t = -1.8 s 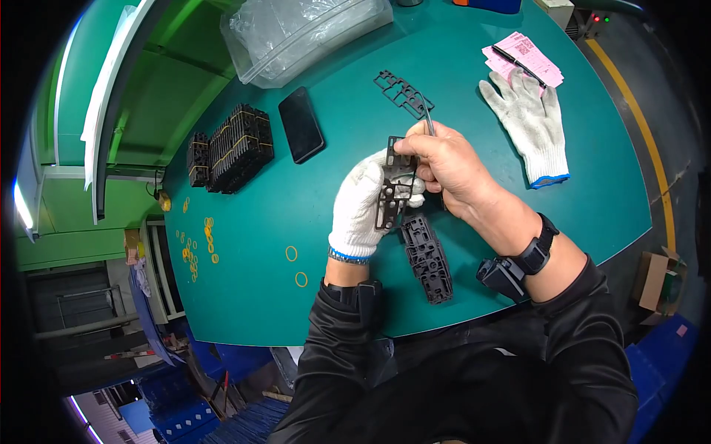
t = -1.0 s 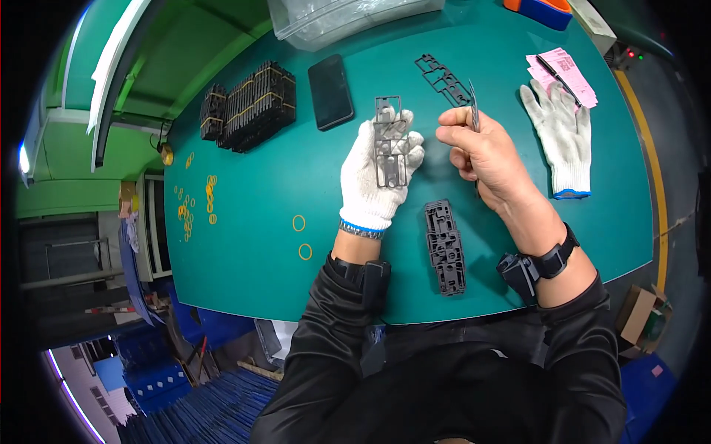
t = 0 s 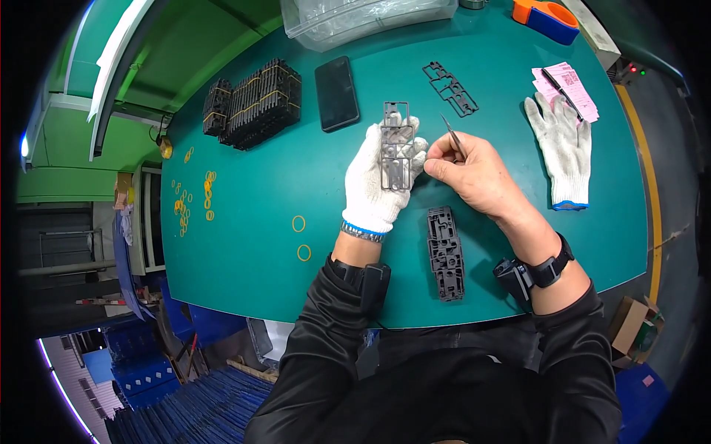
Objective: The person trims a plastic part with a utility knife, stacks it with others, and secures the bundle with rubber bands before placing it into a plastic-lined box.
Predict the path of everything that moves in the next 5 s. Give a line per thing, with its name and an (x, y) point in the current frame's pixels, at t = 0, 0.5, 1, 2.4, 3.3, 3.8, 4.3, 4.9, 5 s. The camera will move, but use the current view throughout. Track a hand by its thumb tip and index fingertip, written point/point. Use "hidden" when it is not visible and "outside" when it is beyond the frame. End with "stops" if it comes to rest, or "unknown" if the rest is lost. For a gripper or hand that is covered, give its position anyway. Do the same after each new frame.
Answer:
black plastic frame part: (397, 147) (418, 158) (415, 157) (409, 150) (415, 153) stops
slim metal utility knife: (461, 155) (460, 158) (459, 162) (450, 172) (460, 166) (460, 170) (462, 169) (461, 162) (461, 161)
left hand: (367, 128)/(395, 118) (393, 135)/(422, 129) (390, 133)/(420, 128) (383, 132)/(410, 124) (397, 135)/(417, 123) (405, 137)/(418, 123) unknown
right hand: (426, 167)/(430, 160) (429, 161)/(428, 118) (435, 154)/(436, 129) (441, 142)/(421, 146) (449, 135)/(429, 134) (448, 140)/(428, 136) (453, 140)/(432, 134) (449, 149)/(432, 130) (451, 149)/(436, 127)

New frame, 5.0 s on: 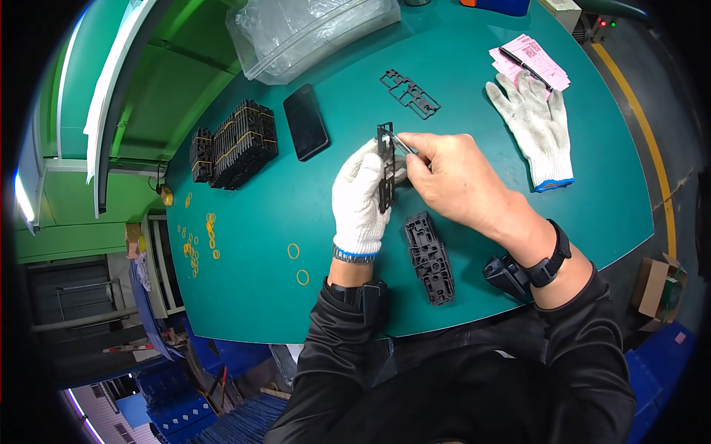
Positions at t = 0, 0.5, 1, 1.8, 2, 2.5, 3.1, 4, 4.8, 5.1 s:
black plastic frame part: (386, 168) (381, 167) (395, 173) (393, 167) (385, 152) (376, 156) (355, 157) (366, 149) (340, 155) (338, 129)
slim metal utility knife: (425, 165) (427, 165) (438, 134) (447, 139) (452, 142) (447, 150) (434, 158) (444, 146) (431, 161) (420, 159)
left hand: (370, 154)/(381, 136) (352, 153)/(376, 137) (363, 156)/(391, 143) (355, 154)/(396, 139) (329, 164)/(350, 127) (372, 171)/(354, 126) (330, 158)/(345, 129) (320, 155)/(352, 127) (305, 154)/(335, 130) (307, 132)/(331, 112)
right hand: (412, 157)/(395, 137) (415, 154)/(405, 135) (408, 132)/(413, 130) (409, 131)/(416, 137) (423, 122)/(426, 131) (414, 136)/(422, 143) (399, 155)/(412, 164) (406, 142)/(409, 135) (410, 154)/(404, 137) (406, 148)/(393, 135)

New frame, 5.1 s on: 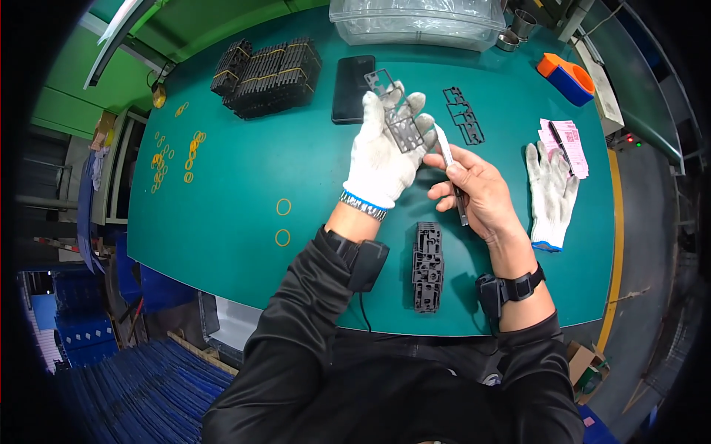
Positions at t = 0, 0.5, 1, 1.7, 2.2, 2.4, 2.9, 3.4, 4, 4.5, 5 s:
black plastic frame part: (393, 112) (402, 111) (400, 110) (406, 110) (406, 110) (406, 110) (404, 111) (406, 111) stops
slim metal utility knife: (452, 175) (440, 178) (439, 181) (438, 181) (436, 181) (436, 182) (435, 181) (434, 182) (452, 176) stops
left hand: (363, 99)/(395, 94) (375, 94)/(404, 88) (376, 95)/(402, 88) (382, 95)/(409, 88) unknown
right hand: (450, 160)/(435, 143) (437, 172)/(427, 158) (435, 175)/(427, 171) (434, 174)/(425, 175) (433, 174)/(425, 177) (432, 175)/(424, 179) (432, 173)/(423, 178) (429, 174)/(423, 179) (442, 170)/(443, 158) stops

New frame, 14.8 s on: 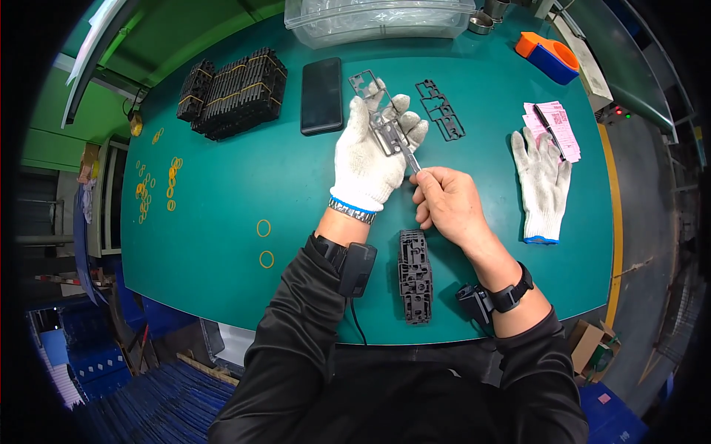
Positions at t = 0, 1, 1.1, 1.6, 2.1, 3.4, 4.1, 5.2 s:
black plastic frame part: (379, 113) (376, 113) (377, 114) (377, 114) (408, 114) (392, 122) stops
slim metal utility knife: (428, 186) (422, 189) (422, 189) (419, 192) (452, 168) (468, 164) (466, 167) (463, 169)
left hand: (350, 100)/(380, 89) (350, 100)/(378, 89) (350, 100)/(378, 88) (351, 101)/(378, 89) (403, 117)/(408, 89) (408, 120)/(411, 115) stops

